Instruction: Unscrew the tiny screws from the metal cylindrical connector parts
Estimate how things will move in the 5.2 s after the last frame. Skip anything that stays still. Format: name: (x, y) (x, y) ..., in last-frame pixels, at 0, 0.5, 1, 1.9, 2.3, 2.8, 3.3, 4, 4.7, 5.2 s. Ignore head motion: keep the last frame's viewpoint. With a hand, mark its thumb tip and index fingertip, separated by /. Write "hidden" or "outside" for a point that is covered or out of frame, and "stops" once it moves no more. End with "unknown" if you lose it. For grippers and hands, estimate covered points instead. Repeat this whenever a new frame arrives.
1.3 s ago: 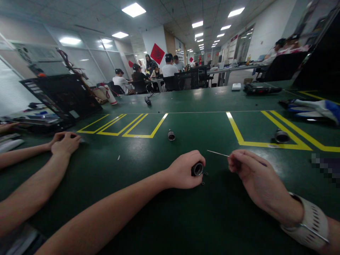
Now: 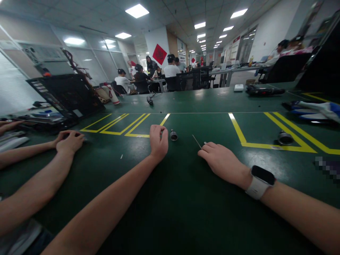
thin screwdriver with dark blue handle: (199, 145) (243, 125) (242, 119) (237, 171) (233, 176) (235, 171) (228, 167) (228, 167) (232, 170) (233, 169)
metal cylindrical connector: (174, 135) (173, 134) (177, 140) (199, 164) (201, 168) (200, 166) (200, 166) (199, 163) (199, 164) (201, 166)
left hand: (165, 129)/(167, 133) (175, 132)/(175, 128) (182, 142)/(181, 139) (207, 168)/(201, 166) (208, 170)/(204, 170) (206, 167)/(202, 168) (208, 168)/(202, 167) (206, 167)/(201, 165) (204, 165)/(201, 165) (201, 166)/(201, 166)
right hand: (206, 157)/(198, 158) (243, 133)/(237, 134) (239, 130)/(235, 127) (231, 163)/(228, 177) (222, 168)/(221, 184) (227, 161)/(222, 175) (229, 154)/(225, 166) (226, 155)/(221, 168) (227, 160)/(222, 174) (226, 157)/(220, 169)

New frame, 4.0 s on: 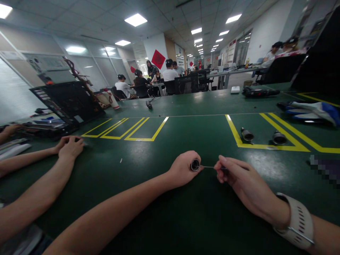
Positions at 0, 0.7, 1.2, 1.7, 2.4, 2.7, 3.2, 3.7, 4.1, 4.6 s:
thin screwdriver with dark blue handle: (221, 168) (225, 170) (226, 169) (229, 171) (228, 170) (225, 172) (224, 167) (225, 174) (224, 167) (220, 167)
metal cylindrical connector: (194, 165) (195, 166) (196, 168) (196, 171) (192, 161) (193, 158) (191, 159) (196, 170) stops
left hand: (202, 168)/(198, 167) (200, 167)/(198, 166) (198, 168)/(198, 167) (197, 168)/(198, 169) (199, 166)/(196, 161) (201, 166)/(197, 158) (199, 165)/(196, 160) (199, 171)/(200, 170) stops
right hand: (219, 156)/(215, 169) (220, 161)/(217, 174) (219, 158)/(215, 170) (220, 159)/(219, 173) (220, 158)/(222, 173) (221, 158)/(224, 173) (224, 156)/(223, 170) (212, 169)/(215, 184) (219, 158)/(216, 169) (217, 155)/(216, 166)

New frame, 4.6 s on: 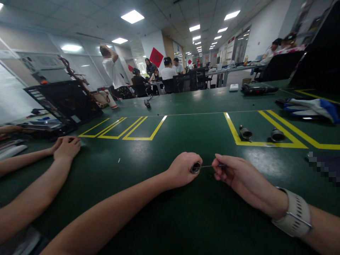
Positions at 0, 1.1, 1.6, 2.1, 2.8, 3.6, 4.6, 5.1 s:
thin screwdriver with dark blue handle: (218, 166) (218, 166) (218, 164) (223, 165) (222, 177) (214, 173) (218, 157) (218, 159)
metal cylindrical connector: (195, 168) (195, 166) (195, 166) (194, 164) (195, 163) (193, 158) stops
left hand: (198, 169)/(199, 168) (199, 167)/(198, 167) (199, 167)/(199, 166) (200, 167)/(198, 164) (200, 169)/(200, 166) (195, 161)/(196, 160) stops
right hand: (215, 153)/(214, 165) (214, 156)/(212, 168) (216, 152)/(216, 162) (222, 150)/(227, 163) (211, 176)/(210, 188) (206, 176)/(203, 185) (211, 151)/(209, 164) (217, 148)/(218, 161)

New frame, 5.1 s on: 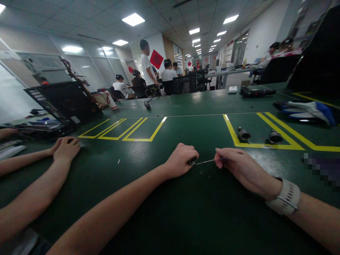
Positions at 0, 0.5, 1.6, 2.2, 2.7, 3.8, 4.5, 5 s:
thin screwdriver with dark blue handle: (217, 160) (221, 161) (210, 158) (203, 140) (233, 126) (212, 192) (235, 174) (230, 185)
metal cylindrical connector: (192, 161) (189, 157) (194, 169) (201, 147) (229, 133) (203, 186) (218, 196) (207, 177)
left hand: (193, 162)/(195, 162) (196, 163)/(195, 160) (193, 159)/(197, 154) (179, 144)/(181, 146) (182, 145)/(184, 148) (196, 160)/(198, 160) (219, 207)/(225, 192) (208, 190)/(209, 175)
right hand: (216, 149)/(216, 162) (219, 149)/(223, 162) (201, 167)/(198, 159) (203, 151)/(200, 153) (229, 135)/(228, 137) (214, 203)/(201, 201) (227, 179)/(221, 174) (233, 201)/(221, 198)

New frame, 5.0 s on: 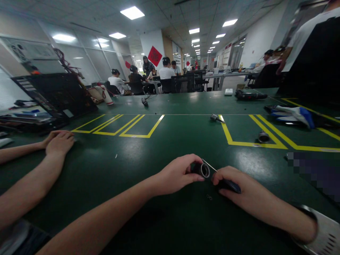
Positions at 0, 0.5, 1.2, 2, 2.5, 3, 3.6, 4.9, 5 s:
thin screwdriver with dark blue handle: (222, 177) (224, 178) (227, 164) (232, 174) (246, 189) (245, 198) (238, 200) (241, 197) (240, 195)
metal cylindrical connector: (202, 170) (204, 174) (197, 161) (190, 153) (195, 157) (196, 160) (199, 168) stops
tiny dark ring-shaped screw: (211, 198) (211, 198) (211, 198) (211, 198) (211, 198) (218, 199) (200, 172) hidden hidden
left hand: (202, 181)/(204, 168) (203, 185)/(205, 172) (197, 173)/(198, 158) (192, 155)/(192, 147) (197, 160)/(196, 151) (199, 166)/(199, 153) (203, 175)/(202, 161) (201, 171)/(200, 161) (200, 172)/(199, 161)
right hand: (224, 191)/(214, 189) (227, 185)/(219, 189) (230, 174)/(222, 178) (235, 164)/(225, 174) (227, 173)/(239, 199) (223, 182)/(241, 209) (230, 199)/(227, 212) (222, 176)/(236, 210) (222, 176)/(236, 208)

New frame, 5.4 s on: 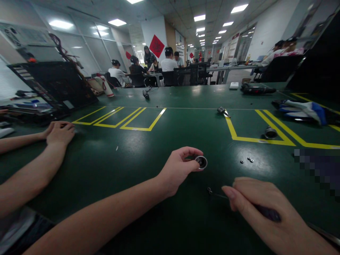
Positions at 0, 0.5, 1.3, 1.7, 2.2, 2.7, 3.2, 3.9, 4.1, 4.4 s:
thin screwdriver with dark blue handle: (245, 205) (240, 204) (235, 204) (246, 190) (248, 199) (243, 200) (236, 201) (220, 181) (226, 180) (249, 126)
metal cylindrical connector: (201, 162) (205, 167) (204, 172) (201, 159) (201, 158) (203, 165) (205, 171) (204, 176) (220, 183) (243, 131)
tiny dark ring-shaped screw: (211, 193) (207, 170) hidden hidden hidden hidden hidden hidden hidden hidden
tiny dark ring-shaped screw: (209, 189) (209, 189) (209, 189) (209, 189) (213, 193) (205, 165) hidden hidden hidden hidden
left hand: (203, 167)/(203, 155) (207, 170)/(210, 159) (206, 171)/(210, 164) (205, 167)/(200, 150) (204, 160)/(205, 151) (204, 166)/(209, 157) (206, 170)/(214, 165) (213, 183)/(215, 161) (220, 183)/(216, 158) (209, 168)/(208, 153)
right hand: (225, 188)/(240, 216) (240, 209)/(238, 228) (233, 208)/(231, 228) (229, 172)/(238, 201) (225, 183)/(239, 210) (245, 205)/(242, 222) (235, 206)/(235, 225) (218, 193)/(209, 178) (226, 186)/(213, 175) (239, 133)/(242, 128)

